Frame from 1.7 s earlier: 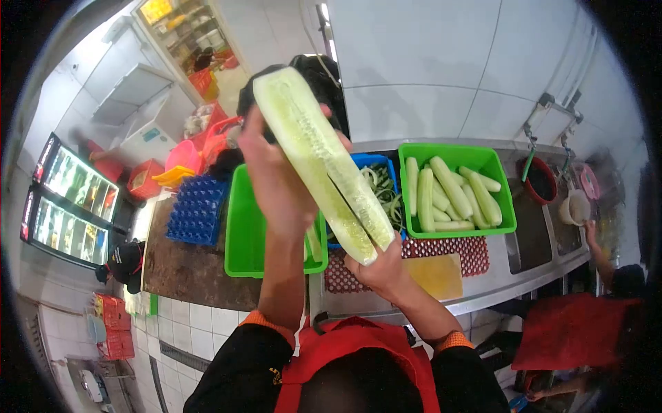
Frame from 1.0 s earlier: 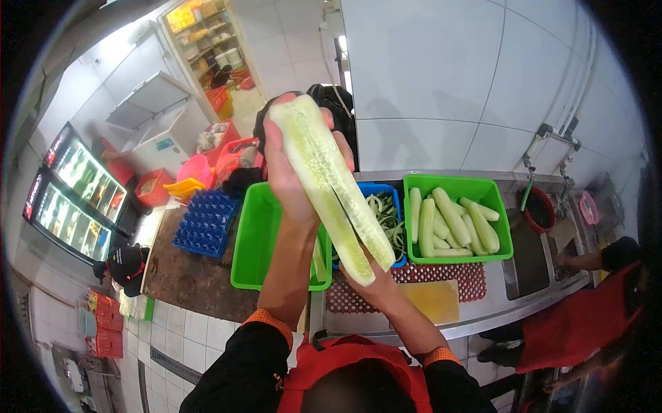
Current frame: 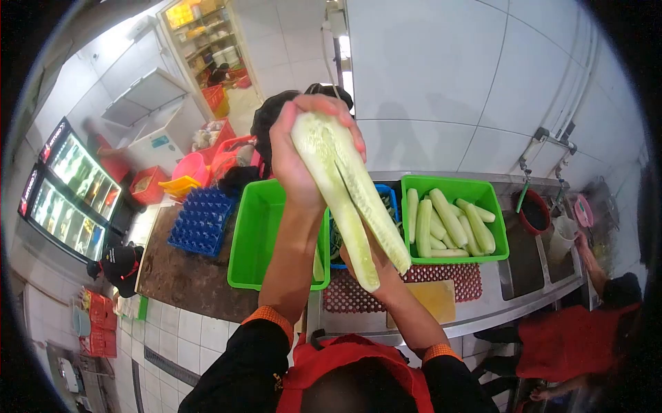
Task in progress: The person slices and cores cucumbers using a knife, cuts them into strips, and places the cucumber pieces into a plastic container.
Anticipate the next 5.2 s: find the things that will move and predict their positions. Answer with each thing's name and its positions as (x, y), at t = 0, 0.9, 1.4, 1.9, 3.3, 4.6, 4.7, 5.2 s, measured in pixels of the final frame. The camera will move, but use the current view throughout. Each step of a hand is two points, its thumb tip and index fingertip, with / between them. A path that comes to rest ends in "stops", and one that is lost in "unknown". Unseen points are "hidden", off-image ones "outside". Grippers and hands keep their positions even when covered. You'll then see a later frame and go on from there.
white-handled kitchen knife: hidden (373, 147) (397, 158) (417, 169) (445, 268) (371, 249) (366, 253) (359, 263)
peeled cucumber quarter: (364, 193) (420, 190) (412, 205) (429, 251) (383, 264) (355, 236) (352, 232) (338, 221)
peeled cucumber quarter: (337, 204) (403, 204) (392, 216) (410, 217) (427, 296) stops
left hand: (281, 106)/(328, 109) (410, 214)/(410, 196) (404, 192)/(427, 193) (418, 229)/(441, 248) (375, 257)/(394, 254) (342, 224)/(365, 227) (340, 221)/(365, 222) (322, 204)/(344, 203)
right hand: (346, 243)/(347, 213) (406, 187)/(412, 163) (396, 201)/(405, 182) (407, 185)/(412, 181) (443, 283)/(443, 274) (391, 291)/(384, 259) (387, 295)/(379, 263) (373, 303)/(367, 266)

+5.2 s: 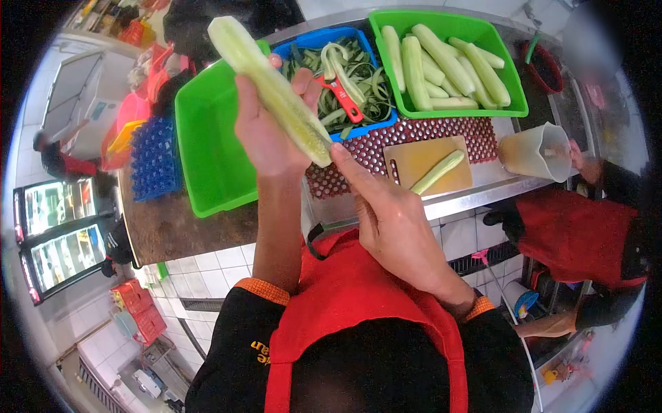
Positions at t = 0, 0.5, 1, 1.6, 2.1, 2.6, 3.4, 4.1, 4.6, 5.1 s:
white-handled kitchen knife: (328, 146) (372, 107) (252, 55) (253, 80) (284, 109) (304, 107) (322, 96) (313, 6) (314, 19) (313, 58)
peeled cucumber quarter: (272, 93) (213, 74) (176, 75) (188, 66) (202, 48) (241, 41) (271, 40) (302, 48) (280, 50) (280, 46)
left hand: (237, 77)/(271, 61) (221, 88)/(253, 59) (231, 87)/(208, 62) (224, 82)/(208, 53) (201, 60)/(213, 37) (204, 45)/(240, 36) (236, 42)/(260, 36) (288, 46)/(294, 33) (264, 46)/(279, 40) (265, 44)/(272, 34)
right hand: (366, 202)/(342, 150) (382, 150)/(386, 102) (308, 123)/(275, 57) (313, 159)/(284, 84) (333, 179)/(310, 110) (343, 158)/(320, 103) (339, 127)/(328, 93) (295, 12)/outside (305, 35)/(307, 29) (296, 70)/(304, 62)

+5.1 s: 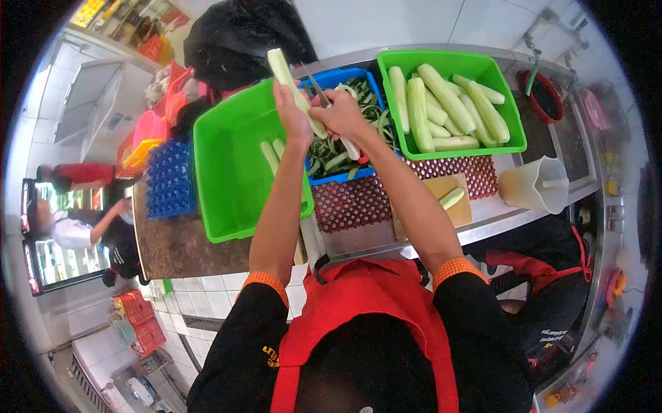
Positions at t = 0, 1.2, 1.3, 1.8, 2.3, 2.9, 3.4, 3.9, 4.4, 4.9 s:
white-handled kitchen knife: (325, 101) (440, 208) (441, 207) (447, 213) (446, 210) (371, 156) (358, 158) (346, 177) hidden hidden
peeled cucumber quarter: (296, 94) (264, 183) (268, 179) stops
peeled cucumber quarter: (450, 199) (450, 199) (450, 199) (428, 217) (415, 206) (353, 174) (349, 178) (347, 176) (306, 128) (303, 90)
left hand: (282, 86)/(288, 75) (263, 152)/(248, 145) (273, 143)/(263, 135) (426, 215)/(420, 212) (402, 181)/(430, 181) (350, 177)/(347, 147) (337, 174)/(334, 139) (315, 155)/(313, 126) (257, 106)/(259, 85) (264, 79)/(279, 67)
right hand: (309, 113)/(316, 105) (427, 211)/(441, 214) (422, 212)/(440, 211) (429, 219)/(440, 218) (434, 216)/(429, 214) (386, 208)/(385, 162) (376, 217)/(372, 170) (366, 236)/(359, 188) (361, 214)/(356, 171) (374, 188)/(369, 155)

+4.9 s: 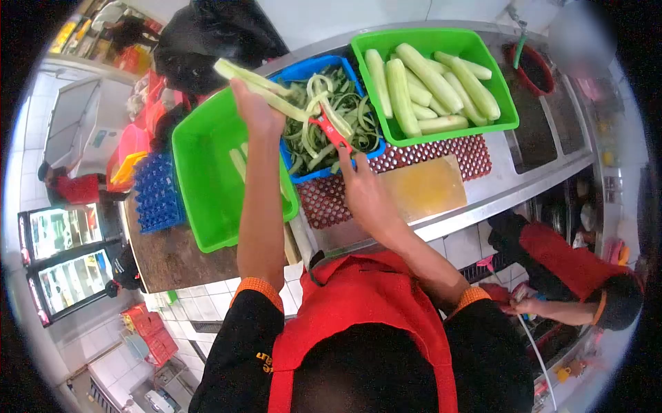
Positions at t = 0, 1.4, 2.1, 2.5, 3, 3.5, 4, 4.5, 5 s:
white-handled kitchen knife: hidden (315, 67) (282, 80) (280, 94) (283, 127) (293, 83) (272, 83) (301, 96) (284, 82)
peeled cucumber quarter: (263, 93) (288, 130) (280, 125) (280, 123) (273, 119) (281, 121) (275, 107) (258, 89) (266, 94)
left hand: (229, 82)/(245, 67) (271, 105)/(294, 94) (261, 104)/(287, 105) (261, 102)/(286, 102) (249, 101)/(266, 82) (255, 100)/(280, 92) (250, 89)/(269, 80) (231, 79)/(247, 63) (242, 84)/(252, 71)
right hand: (357, 182)/(348, 148) (318, 69)/(324, 62) (301, 106)/(288, 77) (313, 118)/(290, 97) (322, 151)/(296, 129) (285, 98)/(288, 83) (269, 95)/(271, 90) (300, 109)/(301, 105) (276, 96)/(282, 93)

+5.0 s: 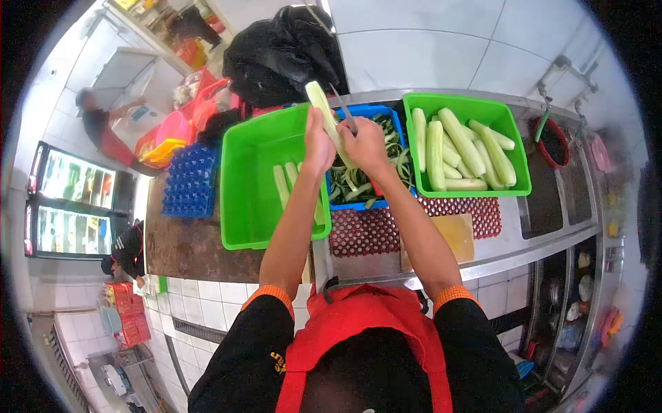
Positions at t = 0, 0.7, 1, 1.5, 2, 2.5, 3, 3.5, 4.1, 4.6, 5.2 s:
white-handled kitchen knife: (349, 119) (375, 109) (379, 110) (374, 111) (386, 156) (387, 166) (370, 164) (446, 173) (468, 236) hidden hidden
peeled cucumber quarter: (330, 124) (333, 138) (337, 138) (335, 141) (275, 174) (287, 194) stops
red vegetable peeler: (375, 187) (375, 187) (375, 187) (375, 187) (375, 187) (375, 187) (375, 187) (413, 160) (443, 237) stops
left hand: (312, 109)/(321, 100) (319, 115)/(331, 112) (322, 114)/(333, 109) (322, 115)/(334, 112) (282, 175)/(266, 170) (323, 175)/(321, 167) (371, 212)/(368, 196) (366, 176)/(363, 152) (364, 167)/(358, 154) (376, 164)/(362, 149) (390, 209)/(382, 197)
right hand: (340, 128)/(344, 127) (366, 123)/(369, 119) (368, 125)/(370, 117) (357, 120)/(359, 115) (375, 170)/(383, 157) (370, 179)/(377, 180) (366, 174)/(373, 165) (418, 155)/(413, 171) (460, 242)/(466, 239) (473, 147)/(484, 128) (489, 154)/(496, 143)

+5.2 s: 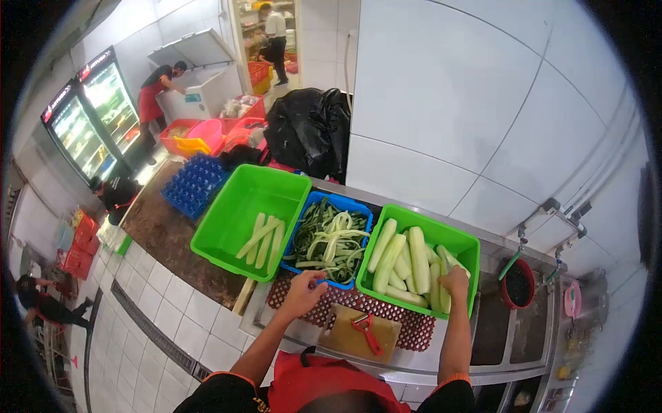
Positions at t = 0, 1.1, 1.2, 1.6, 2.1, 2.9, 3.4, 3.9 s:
white-handled kitchen knife: hidden (375, 343) (379, 349) (388, 317) (368, 316) (363, 359) (352, 364) (537, 333)
whole peeled cucumber: (453, 277) (319, 258) (312, 265) (351, 326) (354, 329) (344, 334) (347, 337) (353, 333)
left hand: (324, 286)/(323, 273) (314, 262)/(325, 248) (315, 269)/(309, 251) (350, 339)/(359, 315) (349, 340)/(357, 327) (337, 342)/(342, 336) (335, 339)/(340, 335) (336, 336)/(341, 330)
right hand: (441, 277)/(453, 270) (368, 354)/(370, 350) (373, 359)/(375, 352) (369, 335)/(378, 322) (351, 338)/(365, 318) (354, 367)/(362, 363) (341, 371)/(352, 367) (526, 327)/(526, 328)

